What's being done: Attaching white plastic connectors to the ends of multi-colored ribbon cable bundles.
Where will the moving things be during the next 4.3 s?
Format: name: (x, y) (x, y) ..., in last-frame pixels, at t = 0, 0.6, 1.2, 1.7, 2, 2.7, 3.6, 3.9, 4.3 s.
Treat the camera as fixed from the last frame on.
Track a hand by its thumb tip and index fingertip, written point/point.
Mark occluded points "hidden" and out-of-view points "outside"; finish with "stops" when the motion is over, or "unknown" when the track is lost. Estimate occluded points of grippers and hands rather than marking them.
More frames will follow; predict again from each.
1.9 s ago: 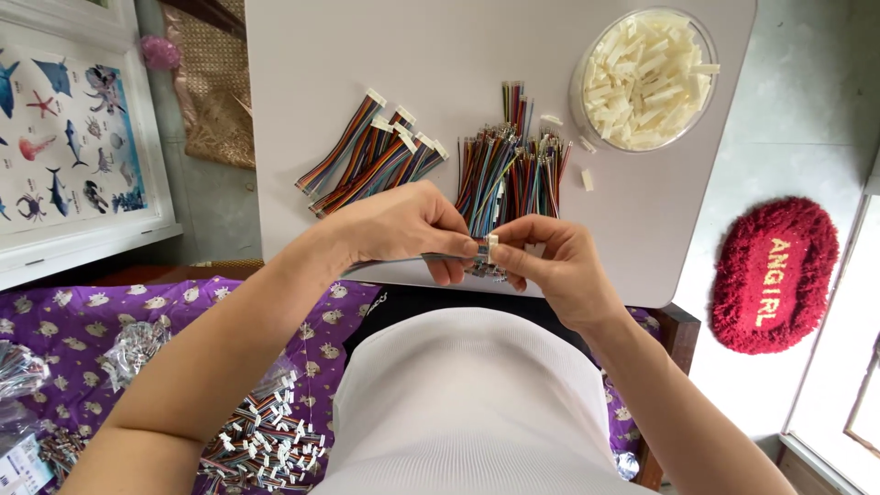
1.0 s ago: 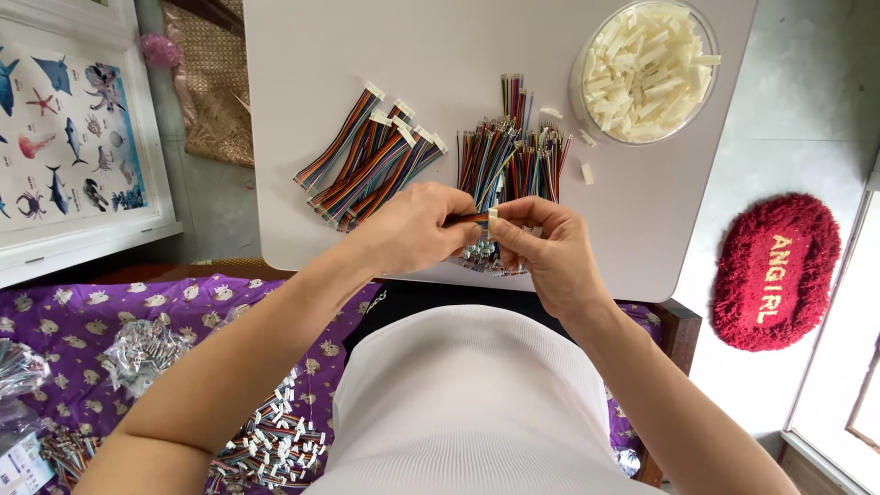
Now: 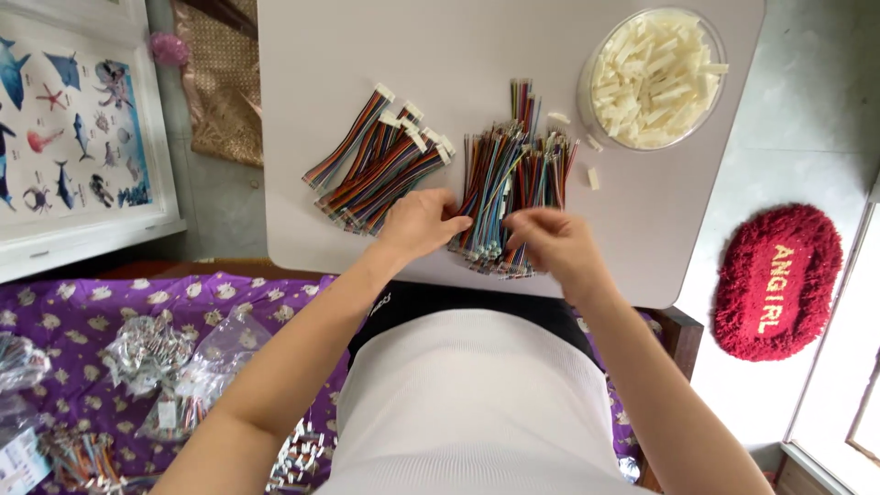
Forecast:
multi-colored ribbon cable: hidden (476, 221) (480, 186) (476, 253) (469, 257) (474, 254) (466, 240) (467, 257) (465, 261)
white plastic connector: hidden hidden hidden hidden hidden hidden (542, 222) (525, 230) (521, 239)
white plastic connector: hidden hidden hidden hidden hidden hidden (556, 227) (552, 241) (549, 264)
left hand: (472, 222)/(453, 217) (478, 230)/(467, 241) (492, 145)/(506, 146) (525, 230)/(525, 232) (522, 233)/(525, 232) (518, 228)/(524, 232) (501, 226)/(509, 225) (505, 259)/(513, 255) (509, 253)/(519, 249)
right hand: (514, 220)/(508, 219) (470, 253)/(458, 267) (487, 276)/(483, 283) (548, 182)/(520, 196) (531, 188)/(511, 193) (541, 187)/(508, 197) (532, 232)/(530, 189) (525, 241)/(519, 204) (533, 235)/(516, 225)

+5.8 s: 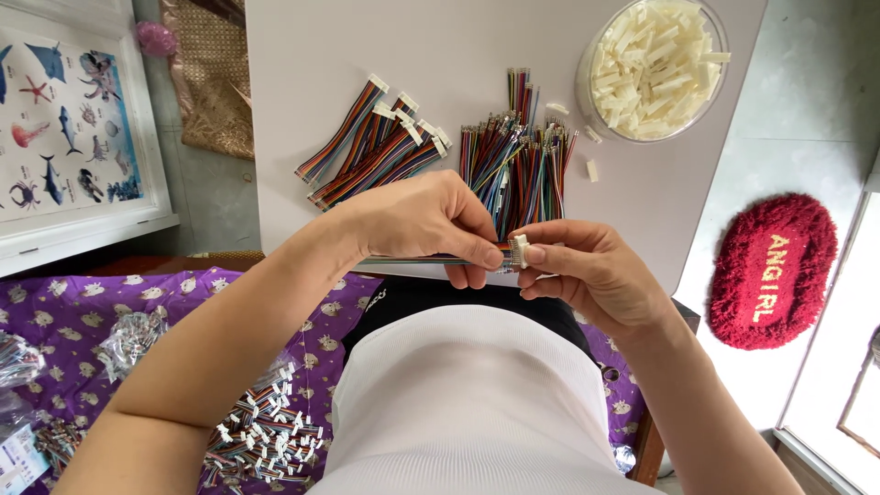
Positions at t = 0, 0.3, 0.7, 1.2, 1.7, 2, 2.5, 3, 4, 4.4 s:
multi-colored ribbon cable: (433, 260) (434, 263) (434, 266) (439, 265) (435, 269) (429, 267) (449, 262) (449, 266) (418, 290) (418, 296)
white plastic connector: (520, 250) (516, 250) (514, 257) (511, 249) (498, 259) (505, 257) (516, 249) (514, 251) (509, 257) (508, 260)
left hand: (495, 263)/(505, 260) (496, 265)/(507, 260) (495, 273)/(507, 265) (494, 262)/(501, 264) (484, 273)/(484, 284) (487, 258)/(489, 259) (491, 237)/(492, 251) (498, 234)/(474, 247) (489, 245)/(475, 262) (488, 255)/(469, 270)
right hand: (534, 255)/(519, 235) (529, 254)/(517, 236) (523, 263)/(514, 246) (513, 253)/(511, 240) (499, 268)/(496, 254) (506, 259)/(504, 245) (517, 249)/(512, 237) (517, 252)/(510, 241) (514, 256)/(503, 246) (515, 262)/(502, 251)

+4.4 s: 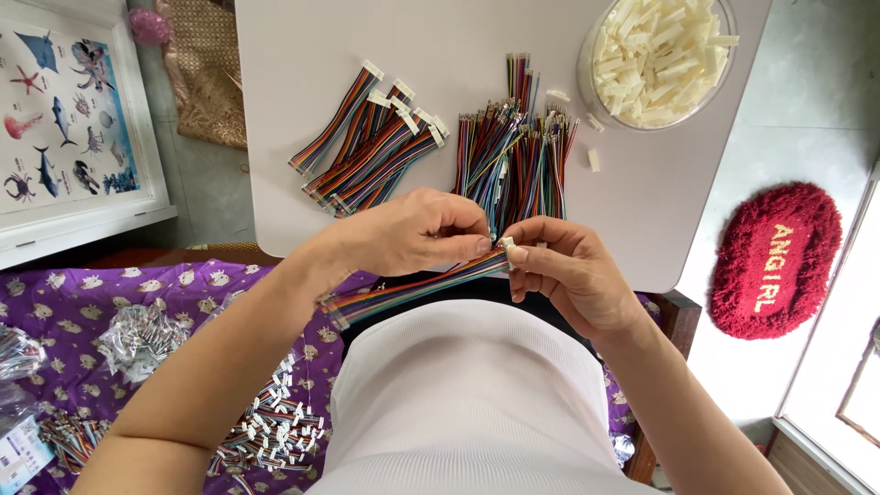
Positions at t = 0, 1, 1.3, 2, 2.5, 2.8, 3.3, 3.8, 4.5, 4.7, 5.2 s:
multi-colored ribbon cable: (417, 287) (414, 283) (415, 283) (420, 290) (426, 261) (443, 250) (435, 247) (424, 232) (410, 213) (370, 185) (383, 203)
white plastic connector: (509, 250) (507, 248) (509, 249) (508, 251) (509, 242) (509, 243) (507, 245) (507, 240) (478, 196) (405, 124) (431, 155)
left hand: (487, 245)/(469, 261) (490, 238)/(471, 253) (491, 235)/(474, 250) (486, 239)/(473, 254) (474, 250)/(477, 261) (483, 240)/(483, 248) (485, 238)/(485, 250) (486, 238)/(484, 251) (460, 213)/(471, 216) (399, 139)/(394, 124) (468, 183)/(452, 181)
right hand: (516, 252)/(502, 242) (513, 252)/(502, 242) (514, 252)/(503, 244) (513, 255)/(502, 245) (511, 244)/(504, 235) (508, 245)/(505, 238) (506, 249)/(506, 239) (506, 240)/(504, 231) (501, 219)/(501, 212) (549, 188)/(539, 189) (472, 245)/(473, 244)

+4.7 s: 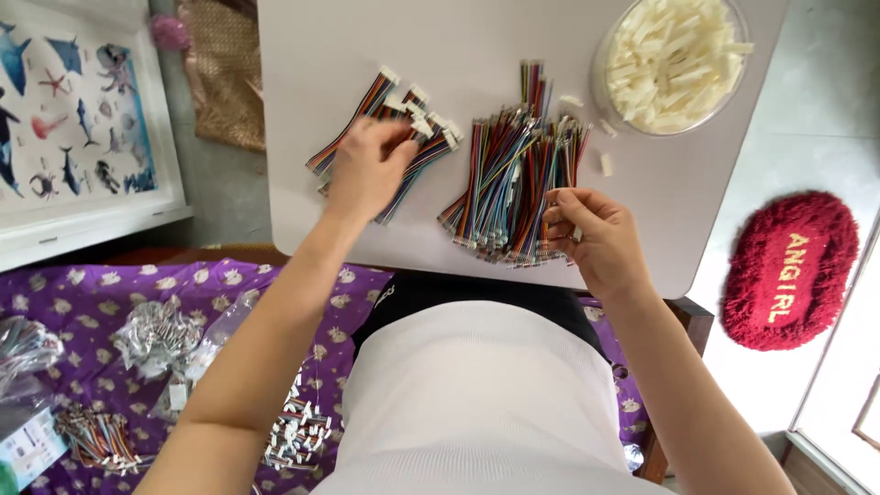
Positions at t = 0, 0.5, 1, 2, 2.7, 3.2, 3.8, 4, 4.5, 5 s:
multi-colored ribbon cable: (393, 186) (423, 190) stops
white plastic connector: (422, 129) (447, 157) stops
multi-colored ribbon cable: hidden (486, 201) (486, 176) (483, 261) (477, 247) (461, 266) (445, 263) (444, 264) (440, 260) (437, 266)
white plastic connector: (576, 234) hidden hidden hidden (553, 225) (527, 243) (526, 251) (525, 250) (524, 246) (518, 256)
left hand: (414, 144)/(409, 129) (480, 188)/(464, 186) (514, 241)/(522, 223) (539, 230)/(542, 244) (526, 220)/(533, 223) (511, 256)/(518, 252) (503, 268)/(503, 269) (500, 264)/(502, 265) (501, 261)/(505, 259) (497, 269)/(504, 266)
right hand: (561, 193)/(551, 194) (483, 249)/(484, 248) (507, 246)/(501, 244) (547, 198)/(534, 199) (557, 209)/(543, 175) (515, 252)/(502, 225) (537, 255)/(526, 235) (537, 256)/(526, 235) (535, 249)/(524, 230) (526, 258)/(517, 240)

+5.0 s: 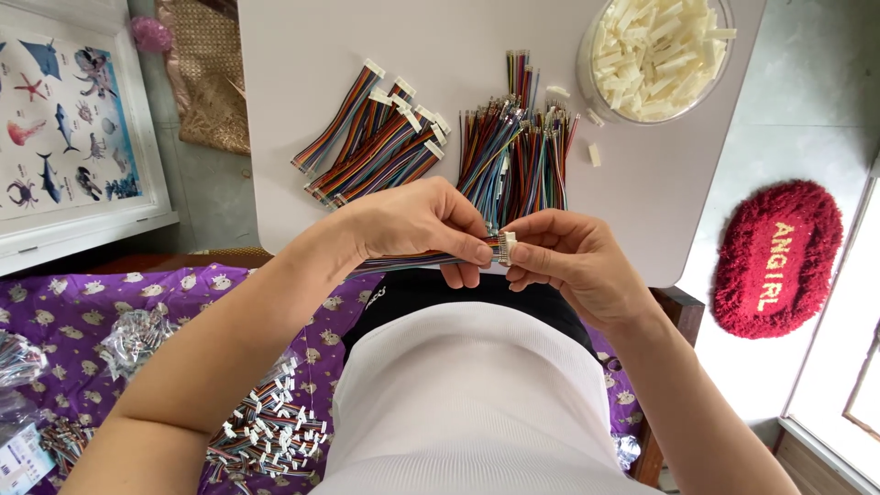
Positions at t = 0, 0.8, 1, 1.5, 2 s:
multi-colored ribbon cable: (426, 258) (436, 263) (450, 248) (449, 228) (365, 165)
white plastic connector: (507, 247) (498, 250) (500, 240) (500, 218) (389, 127)
left hand: (487, 260)/(494, 257) (480, 263)/(487, 270) (484, 253)/(492, 263) (481, 225)/(479, 235) (385, 158)/(375, 129)
right hand: (516, 249)/(507, 231) (498, 255)/(495, 245) (498, 246)/(495, 234) (500, 223)/(496, 213) (590, 68)/(613, 39)

